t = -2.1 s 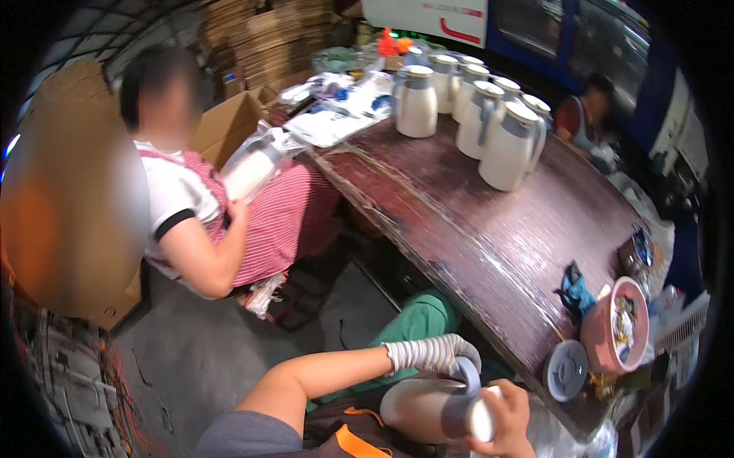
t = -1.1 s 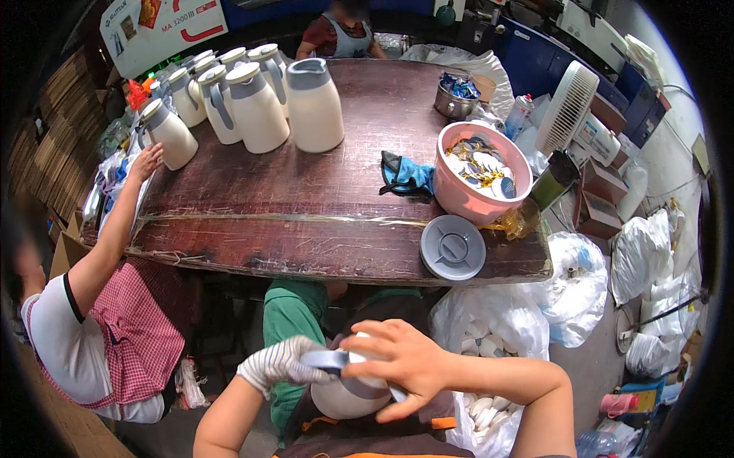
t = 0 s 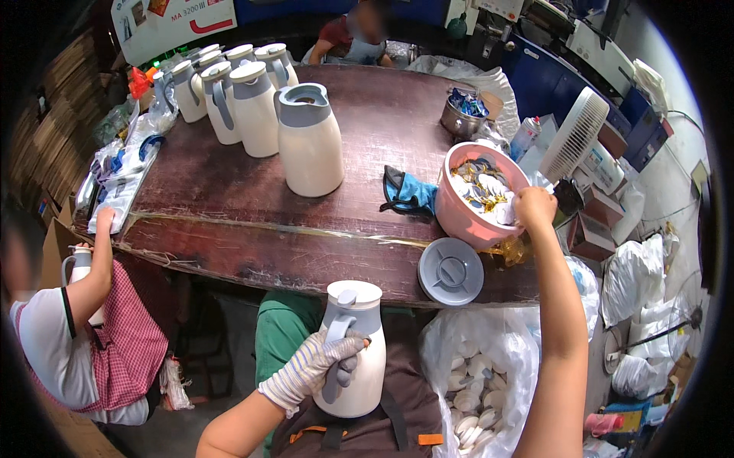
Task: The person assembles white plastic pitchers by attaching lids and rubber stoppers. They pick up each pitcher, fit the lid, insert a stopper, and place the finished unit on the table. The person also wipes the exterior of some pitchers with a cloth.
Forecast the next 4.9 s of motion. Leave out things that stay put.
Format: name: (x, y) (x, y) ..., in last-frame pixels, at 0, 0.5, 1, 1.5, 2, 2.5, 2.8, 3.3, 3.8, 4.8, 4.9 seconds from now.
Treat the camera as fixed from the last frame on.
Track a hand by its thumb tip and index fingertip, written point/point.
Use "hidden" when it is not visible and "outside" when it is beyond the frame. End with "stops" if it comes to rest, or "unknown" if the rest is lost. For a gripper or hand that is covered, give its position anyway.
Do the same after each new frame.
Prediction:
white pitcher with grey handle: (351, 355) (346, 356) (345, 353) (344, 354) (337, 355) (342, 349) (343, 359) (329, 377) (328, 385) (181, 162) (181, 162)
round white pitcher lid: (353, 293) (351, 294) (346, 289) (345, 290) (327, 293) (352, 293) (335, 298) (335, 319) (335, 332) (159, 124) (159, 124)
round tag with gold string: hidden (386, 326) (319, 334) (323, 342) (341, 345) (369, 320) (388, 292) (370, 366) (372, 385) hidden hidden
left hand: (360, 339)/(367, 344) (330, 339)/(341, 335) (309, 336)/(318, 331) (314, 337)/(319, 332) (326, 360)/(327, 352) (363, 371)/(364, 337) (352, 362)/(348, 337) (311, 352)/(304, 337) (313, 364)/(304, 345) (185, 231)/(164, 225) (191, 241)/(173, 231)
right hand: (518, 197)/(524, 194) (382, 320)/(383, 314) (366, 360)/(369, 366) (355, 351)/(354, 338) (343, 363)/(326, 335) (351, 340)/(365, 333) (376, 307)/(386, 304) (377, 380)/(368, 375) (374, 396)/(369, 392) (319, 202)/(317, 159) (311, 180)/(309, 137)

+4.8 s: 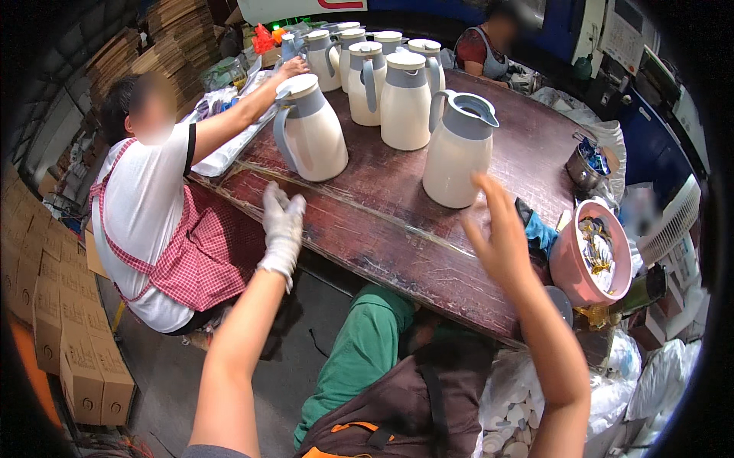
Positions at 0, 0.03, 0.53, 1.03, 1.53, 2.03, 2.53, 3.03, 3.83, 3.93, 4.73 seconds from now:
white pitcher with grey handle: (460, 151) (460, 151) (463, 234) (436, 388) (442, 396) (438, 395) (434, 396) (406, 408) (430, 404) stops
round white pitcher lid: hidden hidden hidden hidden (514, 412) (500, 378) (489, 393) (443, 441) (488, 384) (491, 383) (486, 372)
left hand: (304, 197)/(279, 184) (308, 210)/(289, 194) (390, 263)/(379, 221) (439, 380)/(444, 364) (448, 405)/(446, 390) (440, 414)/(443, 394) (442, 418)/(445, 397) (458, 378)/(465, 366) (448, 397)/(450, 376) (453, 402)/(455, 379) (443, 416)/(443, 412)
right hand: (470, 219)/(481, 177) (467, 194)/(477, 152) (500, 268)/(511, 248) (488, 429)/(500, 417) (520, 419)/(514, 413) (497, 398)/(520, 353) (471, 405)/(496, 358) (439, 454)/(426, 441) (472, 396)/(483, 362) (475, 392)/(486, 359) (477, 388)/(483, 346)

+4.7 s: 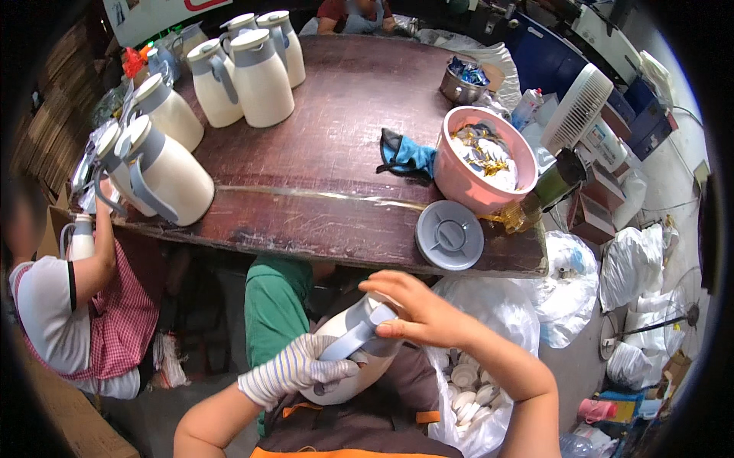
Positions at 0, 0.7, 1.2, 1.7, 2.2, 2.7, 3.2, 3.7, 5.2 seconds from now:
white pitcher with grey handle: (350, 353) (347, 314) (343, 313) (343, 314) (339, 314) (339, 315) (337, 317) (337, 316) (184, 244)
round white pitcher lid: (385, 307) (352, 244) (345, 245) (342, 245) (340, 246) (339, 246) (330, 244) (332, 244) (135, 191)
round tag with gold string: hidden hidden (494, 172) (507, 168) (365, 305) (298, 287) (334, 302) (344, 287) (128, 237)
left hand: (357, 365)/(361, 361) (345, 307)/(350, 309) (341, 299)/(345, 304) (306, 278)/(338, 297) (321, 300)/(330, 294) (294, 287)/(298, 287) (317, 316)/(316, 296) (309, 293)/(310, 269) (142, 246)/(131, 234)
right hand: (383, 326)/(372, 281) (497, 189)/(497, 167) (503, 175)/(499, 157) (503, 168)/(504, 160) (369, 287)/(364, 284) (385, 287)/(369, 289) (323, 318)/(316, 278) (336, 290)/(328, 265) (390, 318)/(380, 315)

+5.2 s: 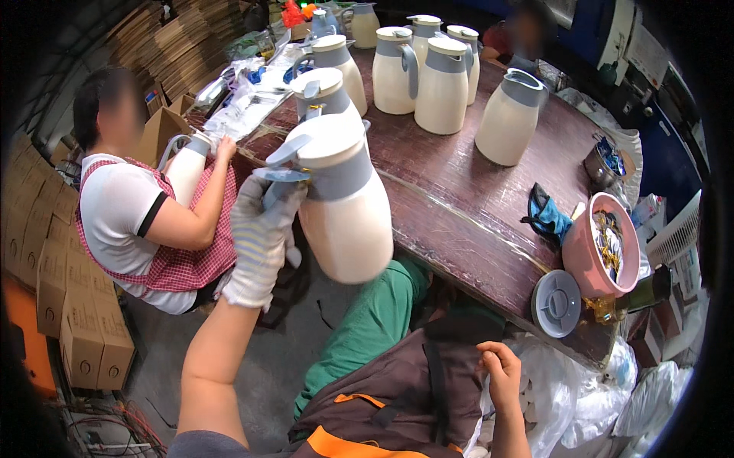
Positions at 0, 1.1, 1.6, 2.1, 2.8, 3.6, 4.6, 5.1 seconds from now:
white pitcher with grey handle: (342, 208) (330, 123) stops
white pitcher with grey handle: (508, 119) (494, 129) (430, 360) (453, 334) (453, 334) (446, 378) (412, 386) (412, 385)
round white pitcher lid: (325, 136) (317, 73) stops
round white pitcher lid: hidden hidden hidden hidden (485, 431) (506, 358) (496, 366) (489, 382)
round tag with gold string: (282, 174) (311, 120) (311, 120) (311, 120) (311, 120) hidden hidden hidden
left hand: (303, 191)/(292, 173) (369, 249)/(370, 236) (438, 324)/(443, 316) (450, 303)/(443, 305) (450, 314)/(447, 310) (452, 380)/(463, 356) (453, 376)/(460, 362) (446, 366)/(460, 346)
right hand: (486, 354)/(479, 348) (523, 133)/(527, 118) (513, 383)/(516, 375) (469, 423)/(478, 420) (480, 433)/(503, 416) (488, 372)/(508, 332) (465, 404)/(483, 353) (467, 398)/(488, 352)

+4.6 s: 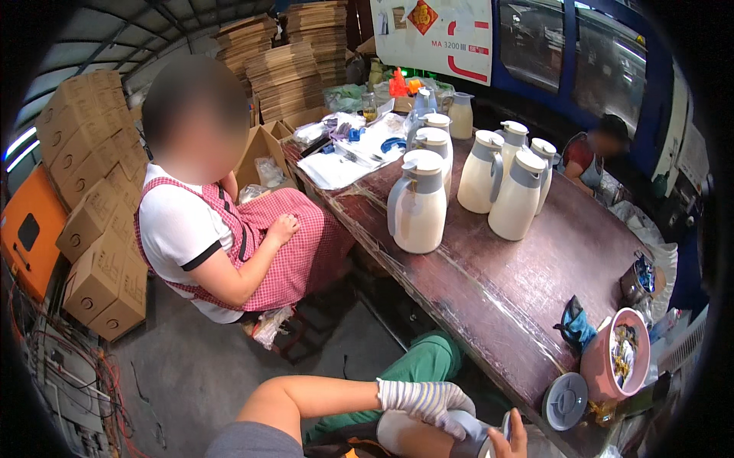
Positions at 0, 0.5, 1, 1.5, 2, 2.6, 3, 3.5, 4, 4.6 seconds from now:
white pitcher with grey handle: (427, 437) (425, 438) (424, 439) (425, 438) (445, 436) (439, 436) (437, 437) (461, 420) (463, 415) (474, 410)
round white pitcher lid: (500, 435) (490, 449) (486, 446) (479, 449) (502, 436) (500, 439) (501, 429) (514, 386) (513, 372) (511, 368)
left hand: (462, 437)/(470, 429) (458, 429)/(473, 417) (458, 426)/(470, 414) (453, 426)/(473, 412) (454, 456)/(469, 449) (454, 454)/(453, 452) (458, 444)/(469, 441) (498, 424)/(499, 424) (499, 407)/(496, 410) (489, 400)/(485, 403)
right hand: outside/(493, 422) outside/(497, 423) (465, 456)/(489, 423) outside/(460, 447) (492, 439)/(503, 411) (490, 444)/(500, 415) (496, 427)/(498, 405) (641, 351)/(645, 339) (622, 359)/(622, 357) (640, 347)/(638, 341)

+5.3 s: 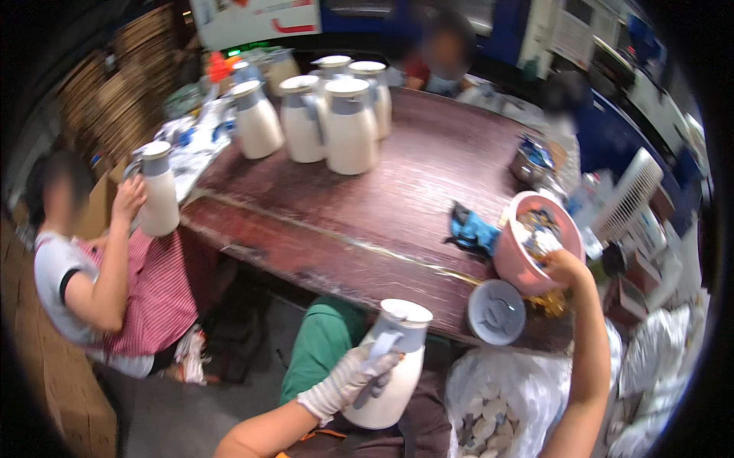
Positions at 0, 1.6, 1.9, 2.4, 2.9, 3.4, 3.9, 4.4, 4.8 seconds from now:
white pitcher with grey handle: (388, 370) (374, 366) (372, 371) (377, 373) (367, 387) (361, 391) (357, 396) stops
round white pitcher lid: (406, 310) (393, 302) (395, 302) (397, 303) (399, 322) (392, 330) (392, 339) stops
round tag with gold string: (548, 246) (343, 320) (383, 329) (387, 336) (406, 384) (398, 402) (416, 401) (392, 421) (399, 414)
left hand: (398, 355)/(400, 356) (339, 324)/(335, 319) (365, 344)/(367, 329) (382, 355)/(383, 331) (369, 348)/(367, 332) (365, 349)/(360, 333) (369, 362)/(360, 339) (367, 359)/(362, 339) (371, 364)/(362, 343)
right hand: (541, 273)/(541, 264) (424, 339)/(411, 324) (385, 348)/(388, 308) (380, 347)/(391, 330) (397, 385)/(404, 379) (396, 400)/(393, 393) (410, 399)/(407, 391) (382, 421)/(383, 413) (392, 413)/(385, 401)

